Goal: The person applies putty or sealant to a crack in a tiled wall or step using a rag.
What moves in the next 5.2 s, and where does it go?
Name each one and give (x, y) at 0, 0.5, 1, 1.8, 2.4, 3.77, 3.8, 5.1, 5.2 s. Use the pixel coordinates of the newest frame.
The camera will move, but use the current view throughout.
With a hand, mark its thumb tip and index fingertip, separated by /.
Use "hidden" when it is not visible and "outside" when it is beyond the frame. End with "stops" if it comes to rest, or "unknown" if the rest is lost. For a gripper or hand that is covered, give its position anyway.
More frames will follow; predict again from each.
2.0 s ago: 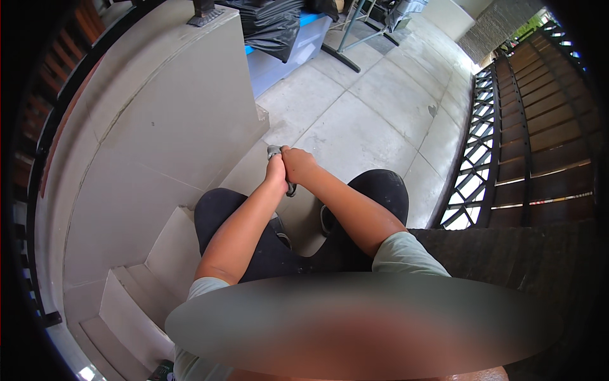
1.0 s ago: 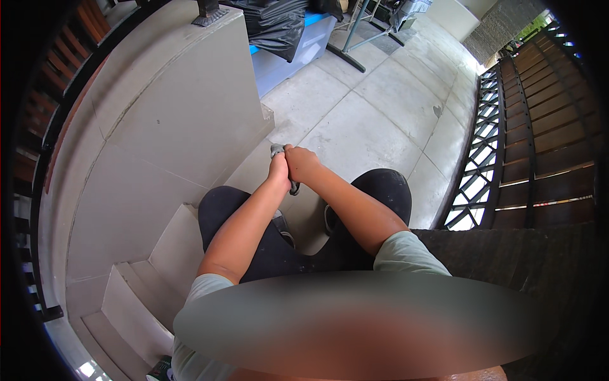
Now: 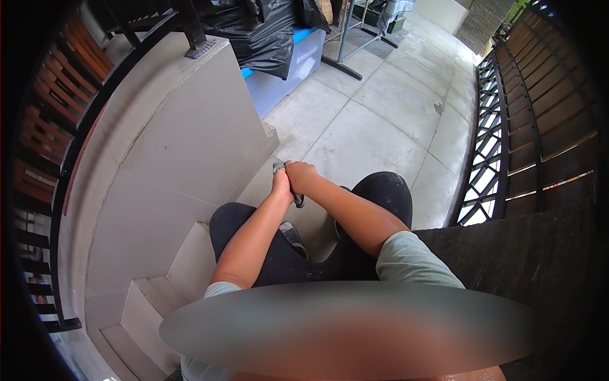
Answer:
grey rag: (280, 168) (280, 168) (281, 166) (286, 166) (281, 169) (297, 188) stops
left hand: (290, 164)/(299, 163) (291, 164)/(298, 164) (293, 162)/(299, 163) (295, 163)/(303, 162) (293, 165)/(300, 165) (282, 151)/(300, 154) (283, 152)/(300, 155) (289, 155)/(298, 159) (287, 156)/(297, 158)
right hand: (295, 181)/(296, 170) (296, 182)/(296, 170) (298, 180)/(297, 169) (300, 180)/(300, 167) (298, 180)/(298, 170) (293, 164)/(286, 154) (293, 165)/(286, 155) (293, 169)/(292, 161) (291, 169)/(290, 160)

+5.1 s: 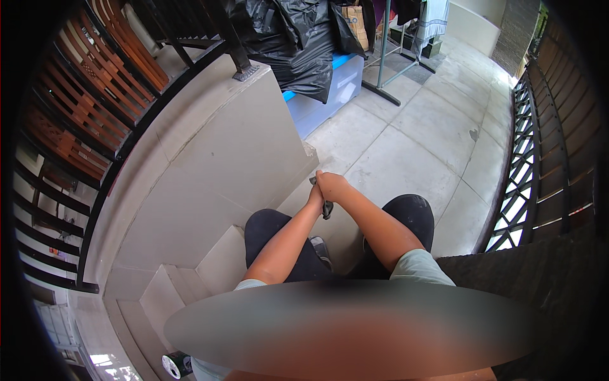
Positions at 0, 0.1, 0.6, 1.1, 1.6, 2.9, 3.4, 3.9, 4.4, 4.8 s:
grey rag: (327, 207) (327, 206) (328, 207) (329, 207) (322, 188) (325, 199) (308, 169) (312, 178) (301, 187) (289, 186)
left hand: (324, 173)/(333, 177) (322, 173)/(332, 177) (324, 173)/(333, 176) (326, 175)/(334, 178) (330, 176)/(333, 177) (334, 182)/(335, 185) (310, 172)/(315, 160) (318, 179)/(320, 166) (299, 179)/(307, 174) (277, 177)/(292, 169)
right hand: (326, 186)/(326, 179) (324, 185)/(324, 178) (324, 182)/(324, 175) (327, 183)/(327, 175) (331, 191)/(332, 182) (352, 127)/(347, 117) (324, 155)/(325, 146) (310, 162)/(316, 156) (303, 172)/(307, 161) (291, 182)/(289, 172)

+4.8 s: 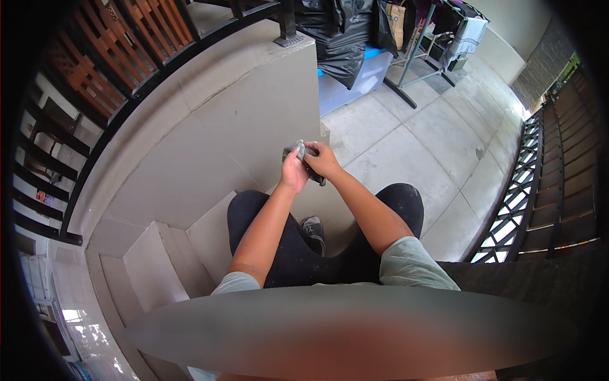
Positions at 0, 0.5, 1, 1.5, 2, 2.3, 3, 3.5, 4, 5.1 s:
grey rag: (305, 159) (315, 147) (329, 150) (327, 157) (321, 156) (318, 161) (316, 160) (318, 159) (316, 161) (317, 148)
left hand: (297, 148)/(313, 143) (313, 141)/(328, 140) (282, 137)/(304, 131) (281, 140)/(299, 138) (287, 140)/(302, 136) (296, 148)/(304, 150) (299, 147)/(306, 150) (302, 148)/(306, 151) (306, 151)/(309, 153) (316, 158)/(319, 154)
right hand: (308, 155)/(308, 146) (323, 152)/(327, 144) (339, 132)/(341, 124) (347, 137)/(342, 137) (341, 137)/(343, 136) (336, 140)/(337, 140) (332, 140)/(333, 142) (332, 141)/(334, 142) (328, 141)/(332, 143) (311, 149)/(322, 146)

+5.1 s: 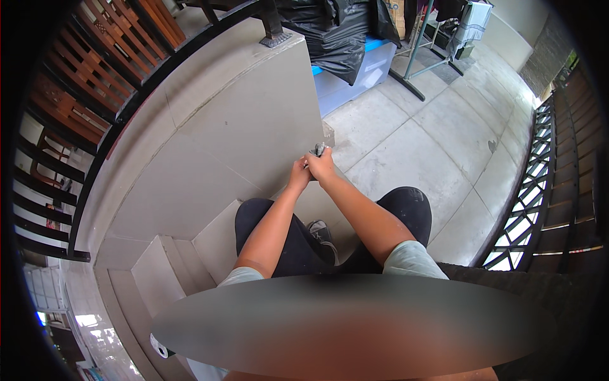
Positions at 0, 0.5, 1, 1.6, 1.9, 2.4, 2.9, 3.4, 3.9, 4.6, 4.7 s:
grey rag: (317, 152) (309, 155) (297, 166) (317, 165) (318, 164) (320, 164) (319, 164) (326, 174) (324, 175) (332, 175) (326, 166)
left hand: (317, 163)/(319, 158) (314, 165)/(312, 163) (290, 164)/(298, 162) (308, 164)/(311, 167) (308, 164)/(310, 167) (308, 164)/(311, 166) (310, 163)/(313, 164) (320, 163)/(318, 164) (319, 164)/(318, 165) (327, 163)/(328, 166) (321, 158)/(318, 158)
right hand: (310, 154)/(323, 150) (304, 158)/(311, 154) (284, 167)/(292, 165) (296, 172)/(306, 169) (297, 171)/(308, 167) (297, 171)/(309, 166) (297, 170)/(310, 166) (343, 111)/(326, 82) (360, 242)/(335, 208) (357, 201)/(351, 191) (325, 203)/(320, 193)

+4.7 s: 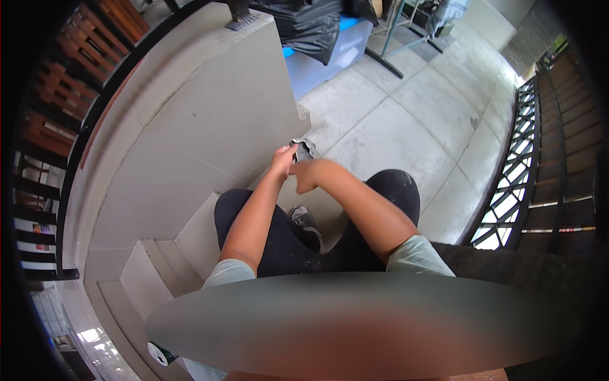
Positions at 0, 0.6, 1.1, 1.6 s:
grey rag: (304, 150) (295, 159) (295, 157) (304, 163)
right hand: (306, 190)/(299, 180) (295, 230)/(289, 209) (286, 216)/(291, 221) (274, 218)/(287, 218)

